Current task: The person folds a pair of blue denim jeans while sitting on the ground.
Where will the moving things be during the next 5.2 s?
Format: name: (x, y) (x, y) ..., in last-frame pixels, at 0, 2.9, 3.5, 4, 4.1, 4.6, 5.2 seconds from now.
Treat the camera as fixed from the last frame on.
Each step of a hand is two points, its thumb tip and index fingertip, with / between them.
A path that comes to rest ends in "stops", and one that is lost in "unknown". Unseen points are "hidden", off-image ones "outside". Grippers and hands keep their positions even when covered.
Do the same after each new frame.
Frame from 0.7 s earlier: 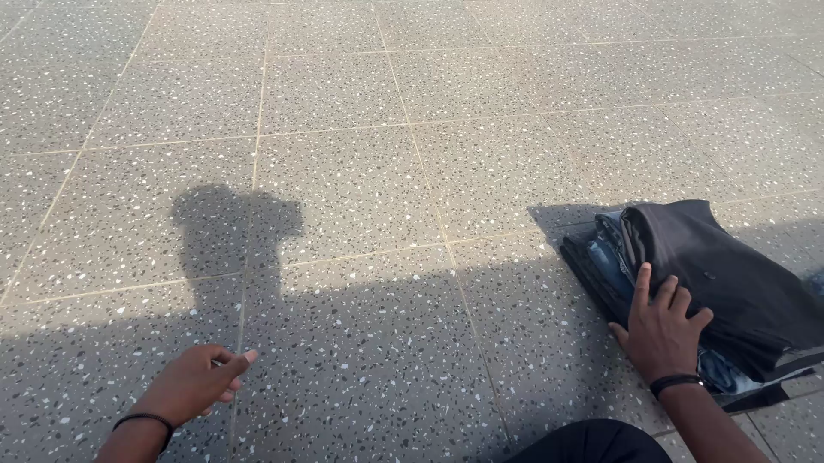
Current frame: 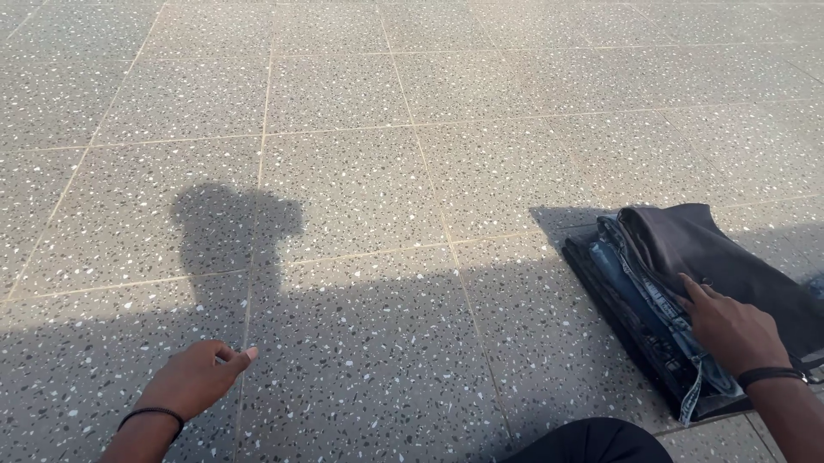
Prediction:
light blue denim cargo jeans: (657, 302) (657, 302) (657, 302) (657, 302) (657, 302) (657, 302) (670, 288)
folded black trousers: (727, 277) hidden outside stops
left hand: (253, 355)/(229, 371) outside (296, 436)/(277, 375) (293, 437)/(272, 383) (294, 438)/(271, 387) (287, 438)/(268, 411) (287, 437)/(266, 430)
right hand: (684, 302)/(686, 276) (450, 381)/(472, 312) (656, 315)/(683, 285) (657, 304)/(675, 288) (660, 299)/(676, 288) (648, 304)/(676, 297) (648, 307)/(675, 305)

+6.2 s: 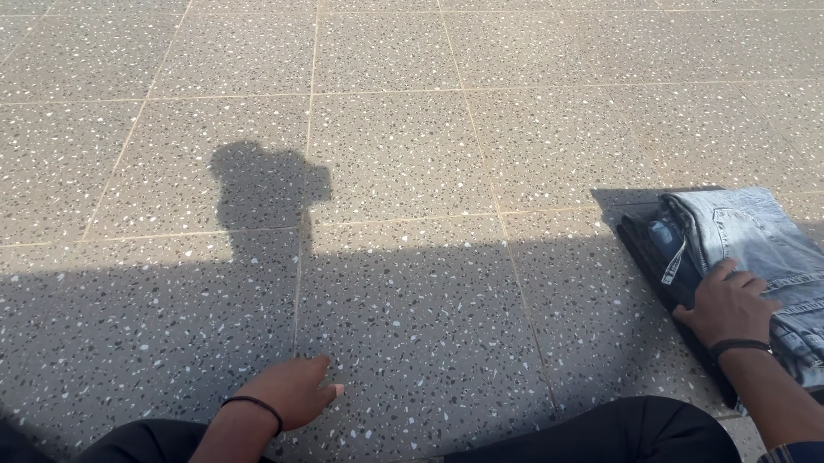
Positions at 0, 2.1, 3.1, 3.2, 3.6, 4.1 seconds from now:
light blue denim cargo jeans: (760, 257) hidden (380, 301) (397, 303) (405, 311) (332, 309)
left hand: (337, 390)/(316, 382) (344, 348)/(326, 352) (372, 390)/(349, 315) (382, 392)/(364, 318) (399, 321)/(378, 308) (167, 268)/(141, 243)

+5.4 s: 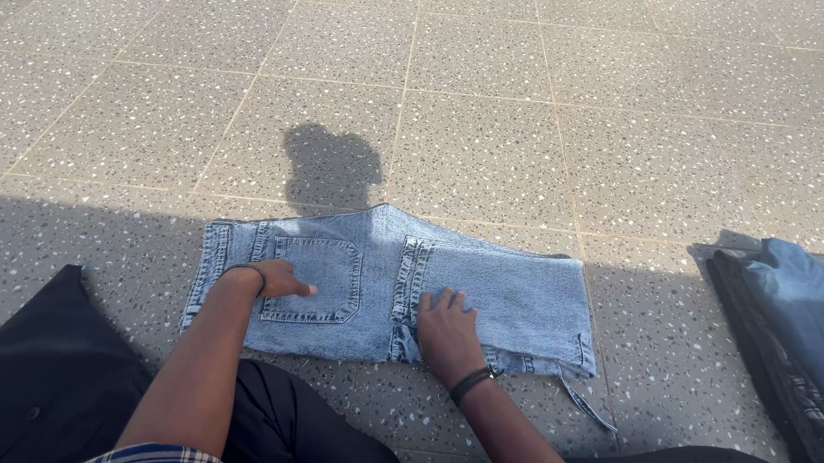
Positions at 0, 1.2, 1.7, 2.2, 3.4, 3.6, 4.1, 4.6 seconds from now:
light blue denim cargo jeans: (393, 289) (466, 309) (476, 307) stops
left hand: (313, 295)/(288, 271) (315, 294)/(288, 272) (380, 360)/(379, 268) (384, 362)/(381, 267) (378, 255)/(330, 221) (335, 288)/(315, 234) (275, 376)/(294, 286) (272, 350)/(295, 285)
right hand: (430, 328)/(435, 294) (761, 330)/(802, 319) (392, 313)/(414, 275) (540, 299)/(575, 267) (599, 306)/(647, 288) (605, 331)/(648, 298) (658, 393)/(640, 336) (659, 382)/(640, 329)

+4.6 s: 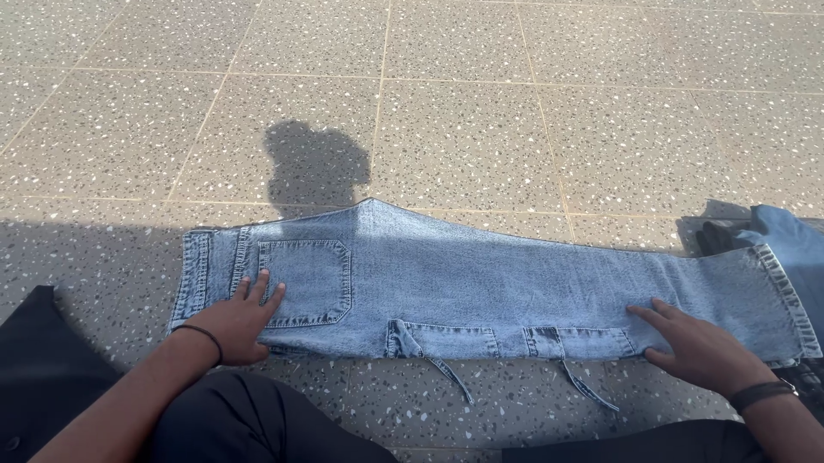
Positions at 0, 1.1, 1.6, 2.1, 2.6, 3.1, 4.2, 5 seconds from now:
light blue denim cargo jeans: (470, 293) (471, 288) (472, 284) (448, 251) (453, 246) (448, 249) stops
left hand: (262, 351)/(281, 284) (250, 339)/(284, 283) (250, 303)/(273, 294) (260, 156)/(244, 128) (419, 332)/(390, 256) (402, 245)/(378, 221) (322, 285)/(290, 237) (298, 319)/(264, 274)
right hand: (651, 355)/(630, 305) (650, 348)/(635, 303) (739, 325)/(721, 312) (632, 181)/(693, 147) (413, 306)/(430, 267) (520, 297)/(547, 259) (513, 299)/(540, 260) (316, 305)/(338, 263)

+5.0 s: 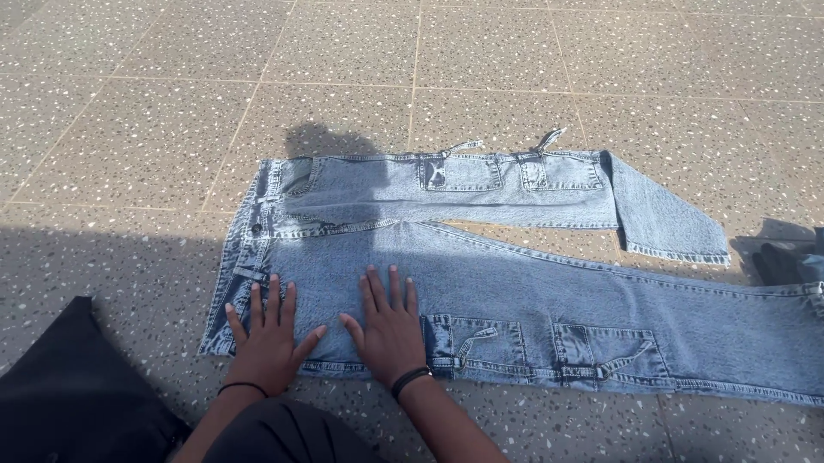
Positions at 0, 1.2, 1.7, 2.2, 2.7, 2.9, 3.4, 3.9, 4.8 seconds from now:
light blue denim cargo jeans: (476, 273) (476, 273) (476, 273) (476, 273) (476, 273) (476, 273) (476, 273) (440, 281) (441, 283)
left hand: (318, 332)/(286, 284) (313, 325)/(285, 278) (428, 287)/(418, 248) (357, 265)/(293, 242) (349, 274)/(292, 241) (323, 290)/(297, 244) (293, 312)/(281, 269) (248, 310)/(228, 274) (331, 318)/(314, 271)
right hand: (339, 320)/(362, 277) (677, 313)/(738, 299) (557, 324)/(596, 294) (577, 339)/(603, 293) (722, 349)/(747, 307) (717, 348)/(745, 308) (700, 349)/(724, 311) (676, 346)/(722, 309) (455, 314)/(481, 269)

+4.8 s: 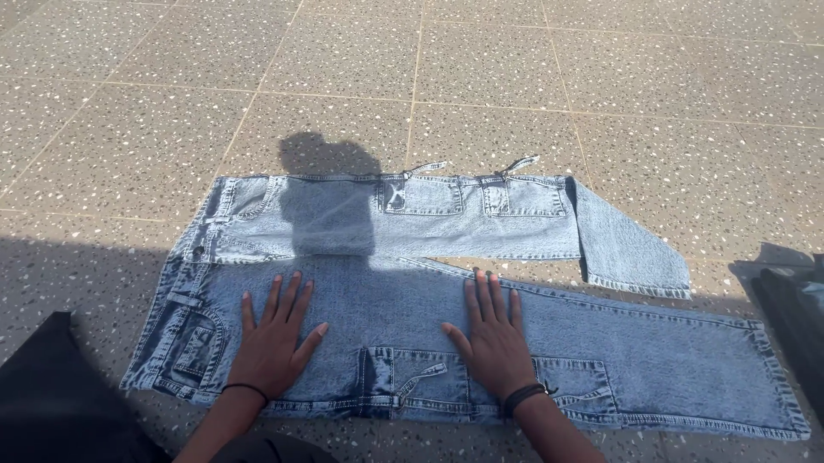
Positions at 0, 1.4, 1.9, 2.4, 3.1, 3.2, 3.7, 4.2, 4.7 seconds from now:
light blue denim cargo jeans: (431, 296) hidden (426, 316) (440, 332) (443, 326) (437, 324) (449, 329) (448, 329) (460, 335)
left hand: (321, 331)/(305, 283) (370, 240)/(391, 176) (365, 241)/(353, 223) (274, 261)/(237, 260) (207, 292)/(152, 284) (210, 288)/(155, 292) (175, 291)/(141, 298) (187, 289)/(135, 305) (331, 350)/(301, 266)

